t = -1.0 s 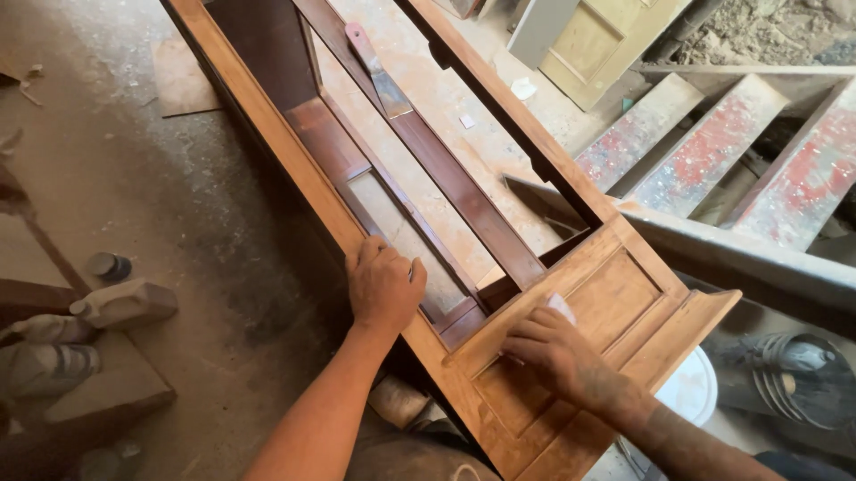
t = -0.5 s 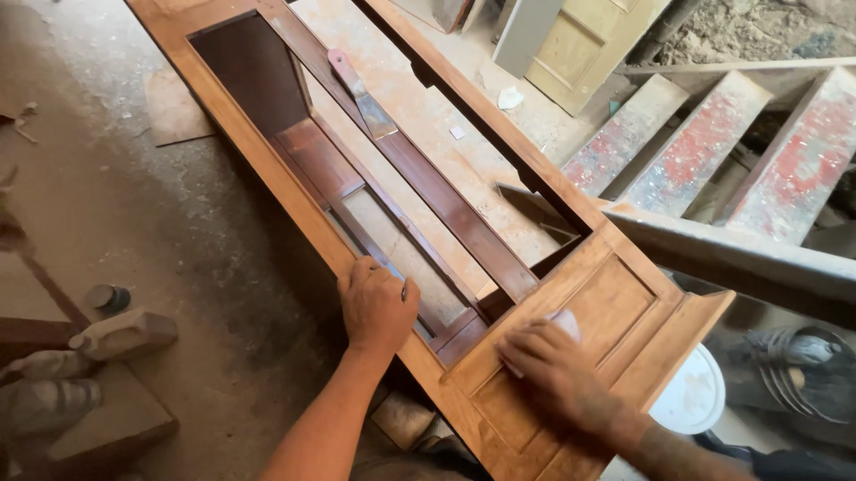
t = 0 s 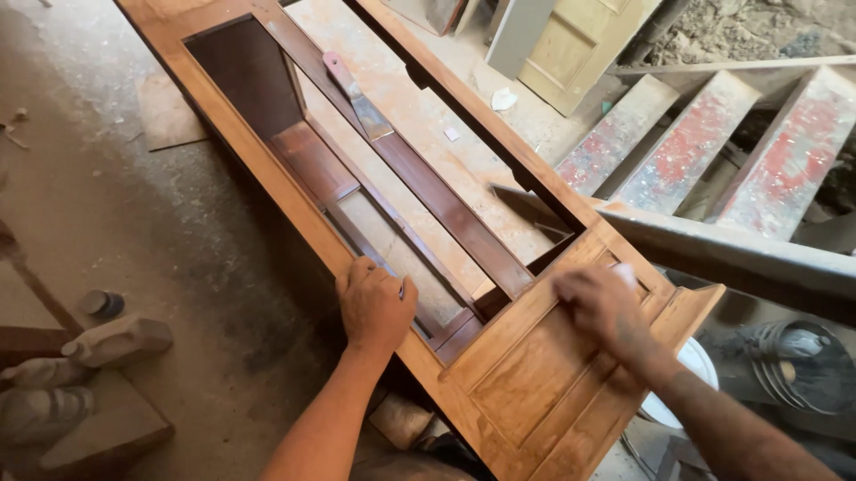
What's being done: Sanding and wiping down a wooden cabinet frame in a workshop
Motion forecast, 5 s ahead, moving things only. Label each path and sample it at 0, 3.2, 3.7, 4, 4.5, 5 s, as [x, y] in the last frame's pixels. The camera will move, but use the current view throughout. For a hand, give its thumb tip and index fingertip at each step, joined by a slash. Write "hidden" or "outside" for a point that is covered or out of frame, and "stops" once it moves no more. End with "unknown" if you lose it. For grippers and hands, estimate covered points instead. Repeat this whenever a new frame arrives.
putty knife with pink handle: [357, 96] [236, 21] outside stops
folded piece of sandpaper: [621, 277] hidden hidden hidden [405, 149] [389, 147]
right hand: [562, 299]/[551, 291] [320, 91]/[302, 59] [191, 72]/[189, 37] [332, 148]/[364, 107] [576, 349]/[617, 353] [619, 352]/[636, 375]

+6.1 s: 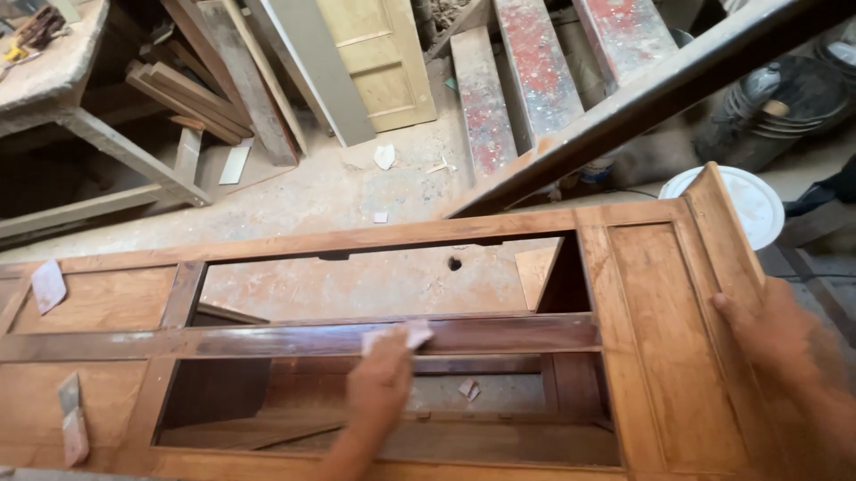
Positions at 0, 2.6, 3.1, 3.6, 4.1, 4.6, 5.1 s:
folded piece of sandpaper: [404, 335] [355, 337] [362, 335] [402, 332] [551, 327] [573, 325] [579, 325]
left hand: [403, 356]/[408, 337] [356, 356]/[379, 329] [354, 356]/[367, 331] [427, 366]/[430, 357] [542, 348]/[550, 330] [573, 349]/[586, 330] [575, 347]/[586, 337]

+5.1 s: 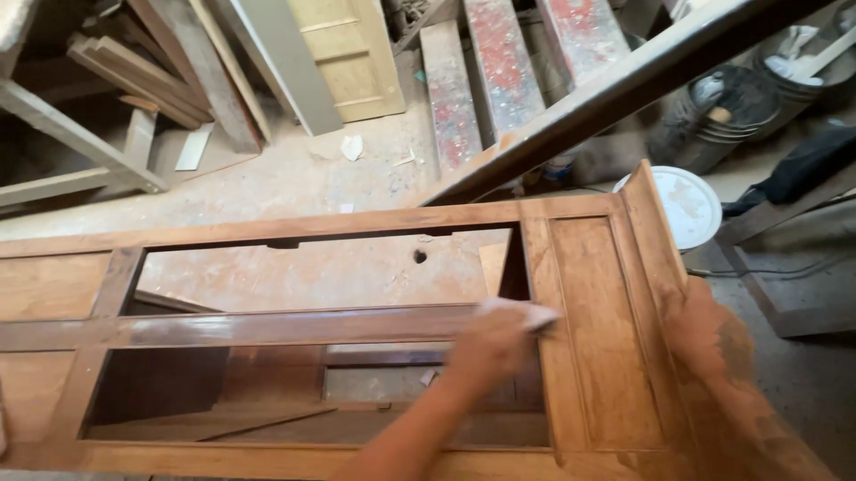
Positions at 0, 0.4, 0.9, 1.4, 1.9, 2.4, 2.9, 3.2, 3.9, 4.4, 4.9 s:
folded piece of sandpaper: [523, 314] [529, 305] [479, 316] [332, 313] [289, 302] [331, 324] [438, 326] [417, 334] [498, 329] [459, 323] [440, 326]
left hand: [519, 334]/[529, 325] [537, 326]/[537, 303] [479, 333]/[494, 316] [341, 333]/[346, 319] [295, 315]/[299, 301] [328, 343]/[341, 319] [433, 355]/[440, 331] [416, 361]/[424, 339] [497, 356]/[495, 361] [462, 342]/[460, 348] [439, 347]/[450, 331]
right hand: [668, 281]/[686, 303] [666, 282]/[687, 303] [670, 285]/[688, 307] [669, 282]/[691, 302] [677, 286]/[701, 306] [676, 284]/[704, 304] [673, 282]/[700, 303] [678, 281]/[703, 307] [675, 285]/[699, 306] [669, 284]/[690, 306] [668, 287]/[686, 303]

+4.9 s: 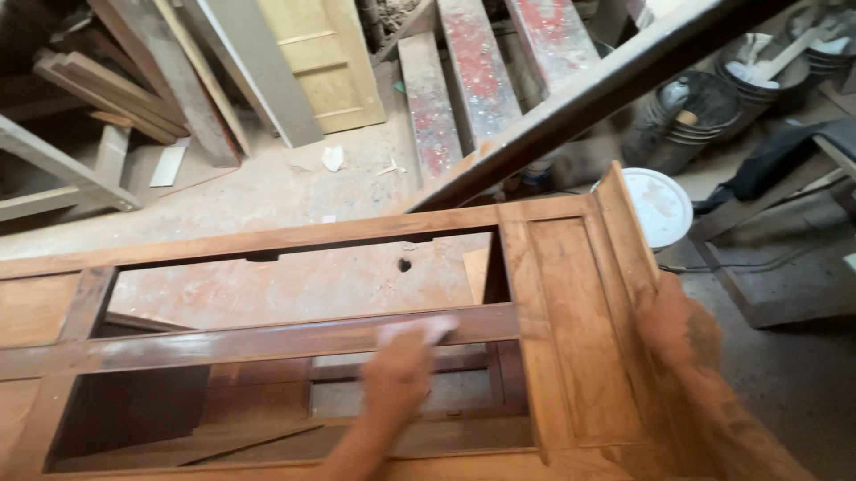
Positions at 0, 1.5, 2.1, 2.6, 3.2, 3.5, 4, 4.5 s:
folded piece of sandpaper: [421, 329] [203, 374] [516, 343] [418, 325] [401, 320] [413, 318] [409, 324] [491, 310]
left hand: [422, 349]/[432, 333] [189, 367]/[209, 389] [244, 310]/[247, 314] [232, 300]/[231, 335] [228, 298]/[227, 327] [226, 297]/[224, 337] [230, 295]/[227, 326] [230, 294]/[225, 330]
right hand: [641, 280]/[658, 294] [246, 398]/[243, 380] [505, 341]/[517, 332] [391, 329]/[381, 347] [377, 347]/[378, 325] [376, 333]/[381, 338] [382, 345]/[389, 328] [476, 330]/[466, 324]

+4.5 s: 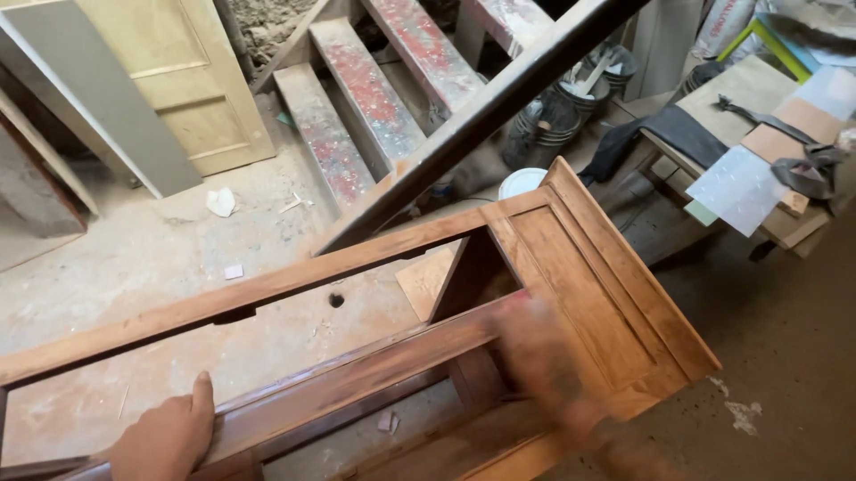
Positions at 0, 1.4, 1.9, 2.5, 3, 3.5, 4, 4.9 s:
folded piece of sandpaper: [516, 303] [479, 327] [429, 351] [449, 342] [502, 319] [533, 306] [534, 309] [560, 304]
right hand: [510, 325]/[493, 324] [472, 349]/[453, 340] [406, 377]/[396, 375] [428, 371]/[402, 366] [488, 336]/[470, 335] [521, 326]/[502, 315] [512, 331]/[495, 327] [540, 318]/[523, 307]

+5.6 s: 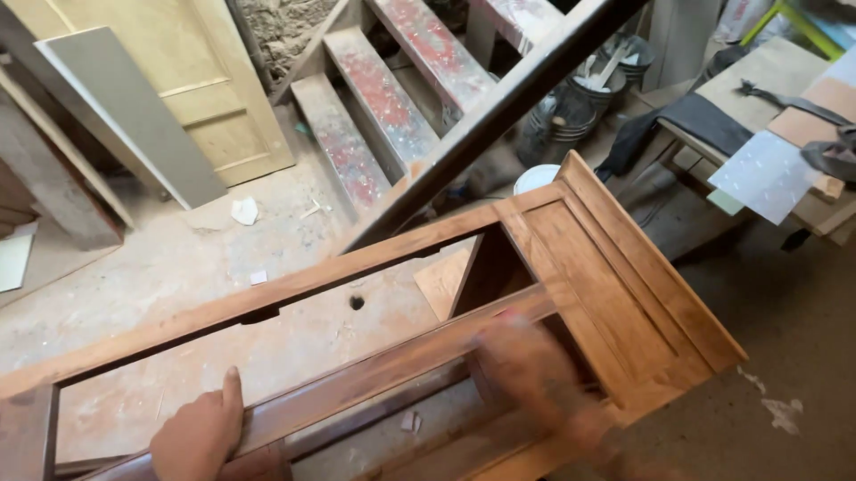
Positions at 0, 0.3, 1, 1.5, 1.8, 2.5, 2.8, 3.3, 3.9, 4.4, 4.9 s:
folded piece of sandpaper: [499, 325] [496, 339] [572, 297] [547, 298] [552, 303] [482, 337] [525, 315] [501, 325] [566, 295] [524, 305] [491, 317]
right hand: [492, 355]/[476, 336] [488, 358]/[466, 350] [554, 315]/[541, 304] [541, 321]/[514, 317] [550, 319]/[520, 306] [484, 344]/[475, 345] [517, 335]/[501, 338] [495, 353]/[476, 334] [542, 317]/[530, 299] [500, 315]/[500, 324] [476, 331]/[470, 345]

